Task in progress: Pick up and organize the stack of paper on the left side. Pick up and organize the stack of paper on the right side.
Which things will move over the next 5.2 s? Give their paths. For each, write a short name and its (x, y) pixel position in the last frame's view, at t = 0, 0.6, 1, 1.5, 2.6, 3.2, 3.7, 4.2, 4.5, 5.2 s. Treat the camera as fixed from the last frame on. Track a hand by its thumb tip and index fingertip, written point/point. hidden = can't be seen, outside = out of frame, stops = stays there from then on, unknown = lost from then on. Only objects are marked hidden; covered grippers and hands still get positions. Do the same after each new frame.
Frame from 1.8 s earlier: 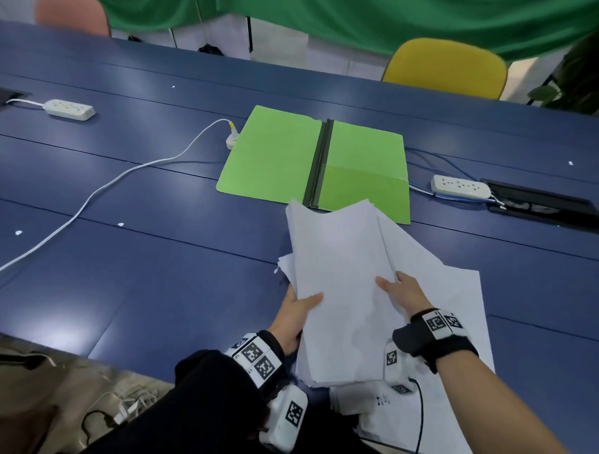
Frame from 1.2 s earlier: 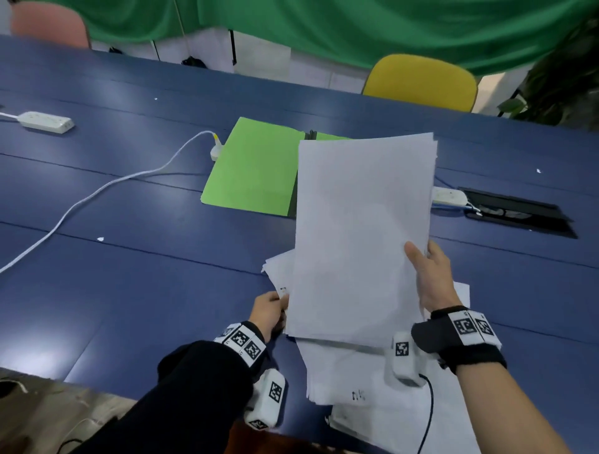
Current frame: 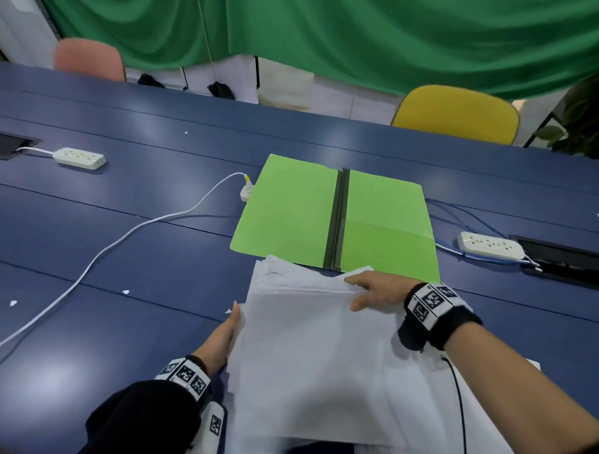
thick stack of white paper: (314, 351) (298, 281) (299, 276) (329, 308) (393, 302) (367, 284) (387, 328) (359, 315) (359, 309) (347, 303)
left hand: (242, 302)/(262, 317) (274, 306)/(272, 287) (273, 282)/(261, 268) (284, 316)/(262, 311) (338, 279)/(292, 223) (326, 268)/(315, 251) (311, 302)/(295, 251) (315, 303)/(294, 271) (302, 295)/(295, 280) (330, 327)/(303, 295)
right hand: (347, 308)/(339, 291) (329, 302)/(326, 247) (331, 293)/(344, 283) (357, 272)/(360, 265) (536, 290)/(487, 203) (395, 312)/(408, 304) (520, 333)/(446, 299) (437, 338)/(425, 308) (431, 362)/(422, 303) (389, 342)/(396, 334)

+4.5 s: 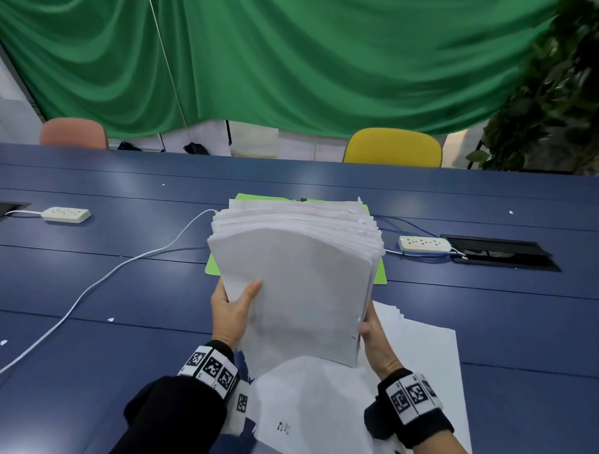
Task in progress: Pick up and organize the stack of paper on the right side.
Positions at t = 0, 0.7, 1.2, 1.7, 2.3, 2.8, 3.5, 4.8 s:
thick stack of white paper: (299, 286) (295, 288) (339, 374) (335, 375) (322, 262) (316, 292) (305, 291) (382, 404)
left hand: (258, 284)/(250, 271) (282, 307)/(261, 288) (311, 356)/(288, 344) (306, 359)/(289, 350) (283, 273)/(262, 253) (280, 275)/(258, 256) (279, 295)/(256, 271) (365, 360)/(349, 348)
right hand: (348, 309)/(348, 277) (330, 314)/(334, 305) (368, 373)/(386, 382) (368, 369)/(392, 371) (360, 287)/(366, 270) (363, 292)/(359, 263) (333, 310)/(339, 297) (411, 385)/(415, 377)

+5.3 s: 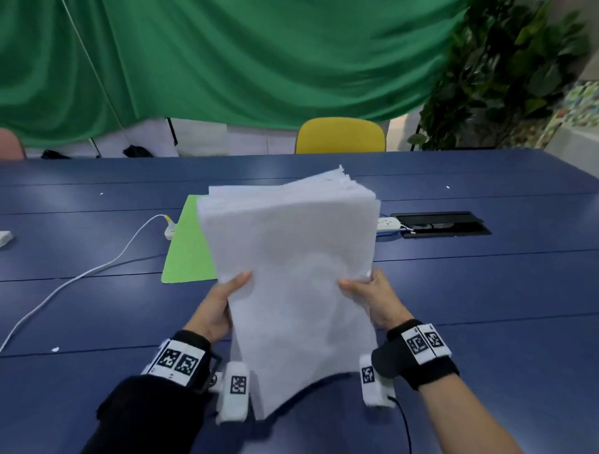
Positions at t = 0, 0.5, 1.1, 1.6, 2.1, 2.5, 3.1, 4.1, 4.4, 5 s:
thick stack of white paper: (295, 286) (275, 273) (272, 277) (271, 280) (271, 285) (270, 286) (295, 273) (283, 244) (274, 287) (265, 296)
left hand: (260, 283)/(265, 271) (234, 258)/(211, 234) (237, 260)/(214, 236) (238, 256)/(211, 235) (241, 264)/(208, 242) (244, 269)/(213, 249) (215, 284)/(223, 288) (222, 277)/(198, 260) (212, 288)/(193, 283) (212, 317)/(180, 283)
right hand: (333, 284)/(334, 268) (310, 261)/(319, 230) (308, 285)/(313, 254) (249, 247)/(247, 146) (237, 259)/(220, 201) (251, 250)/(256, 227) (357, 237)/(353, 224) (335, 261)/(346, 245) (324, 277)/(335, 258) (310, 283)/(318, 245)

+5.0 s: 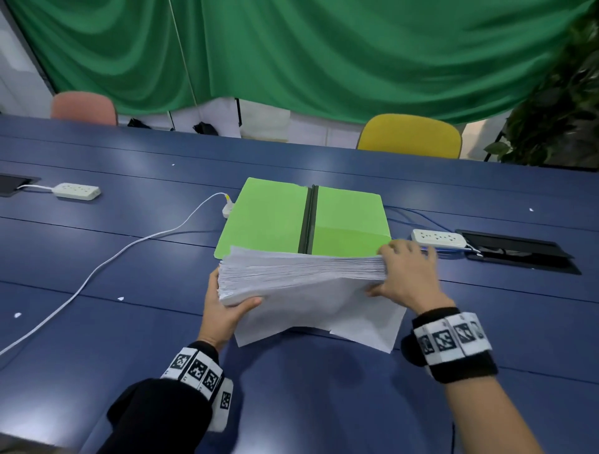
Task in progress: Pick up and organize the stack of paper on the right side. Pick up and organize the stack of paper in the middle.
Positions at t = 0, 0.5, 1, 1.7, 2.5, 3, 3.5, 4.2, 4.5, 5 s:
thick stack of white paper: (314, 295) (316, 291) (319, 283) (299, 286) (304, 277) (316, 269) (317, 271) (310, 256) (316, 271) (310, 275)
left hand: (262, 305)/(236, 264) (270, 288)/(248, 267) (247, 292)/(213, 267) (265, 271)/(242, 246) (261, 236)/(240, 222) (280, 251)/(247, 229) (248, 196)/(242, 195) (280, 250)/(252, 232) (279, 263)/(258, 248) (278, 271)/(254, 261)
right hand: (361, 291)/(376, 252) (283, 289)/(276, 239) (293, 261)/(301, 247) (343, 261)/(353, 227) (330, 250)/(340, 236) (345, 239)/(381, 209) (387, 202)/(369, 203) (343, 257)/(350, 249) (340, 261)/(361, 247) (299, 248)/(297, 187)

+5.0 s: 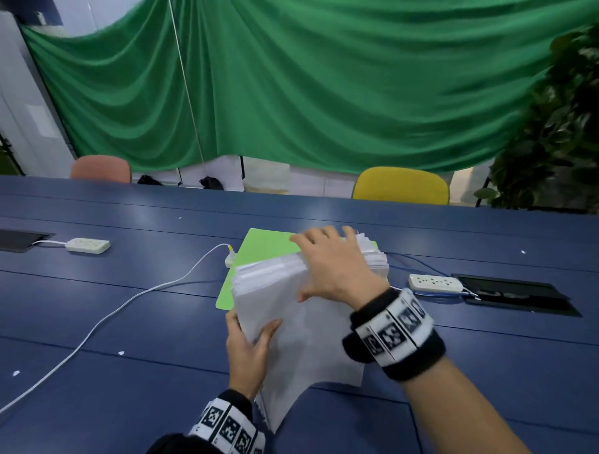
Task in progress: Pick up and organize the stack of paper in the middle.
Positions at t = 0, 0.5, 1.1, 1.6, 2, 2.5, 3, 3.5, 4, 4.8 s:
thick stack of white paper: (307, 323) (299, 310) (332, 336) (324, 412) (337, 307) (318, 349) (313, 350) (316, 352) (327, 296) (328, 323)
left hand: (277, 320)/(254, 310) (247, 342)/(192, 338) (271, 320)/(264, 312) (269, 393)/(264, 396) (266, 323)/(253, 301) (255, 342)/(236, 312) (258, 354)/(252, 329) (260, 345)/(216, 324) (288, 266)/(283, 253) (288, 286)/(261, 264)
right hand: (296, 297)/(293, 240) (323, 285)/(329, 266) (393, 309)/(393, 299) (379, 396)/(383, 397) (396, 329)/(401, 316) (378, 339)/(393, 316) (347, 338)/(357, 292) (294, 326)/(292, 311) (361, 292)/(368, 279) (363, 298)/(382, 264)

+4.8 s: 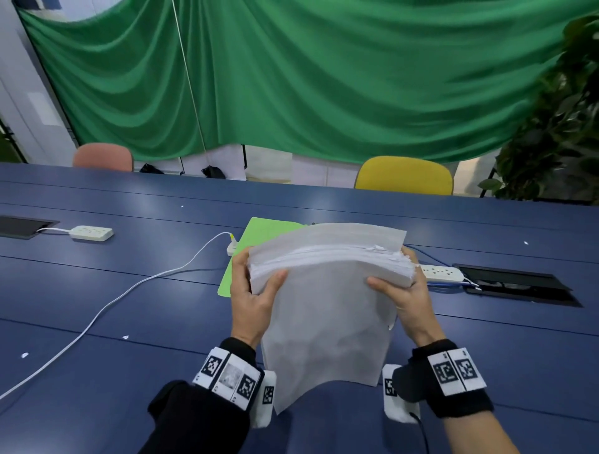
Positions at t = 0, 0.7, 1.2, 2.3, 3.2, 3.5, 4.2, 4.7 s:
thick stack of white paper: (328, 309) (327, 309) (322, 307) (317, 304) (354, 228) (345, 265) stops
green folder: (262, 234) (262, 234) (262, 234) (262, 234) (262, 234) (262, 234) (315, 217) (327, 179)
left hand: (288, 272)/(262, 250) (299, 302)/(275, 283) (287, 288)/(257, 264) (289, 309)/(273, 294) (325, 256)/(314, 243) (319, 280)/(304, 281) (260, 288)/(235, 303) (271, 259)/(266, 255)
right hand: (363, 285)/(383, 251) (353, 320)/(361, 306) (351, 300)/(377, 273) (343, 319)/(352, 306) (376, 273)/(379, 265) (368, 290)/(376, 294) (371, 288)/(394, 292) (371, 291)/(395, 296)

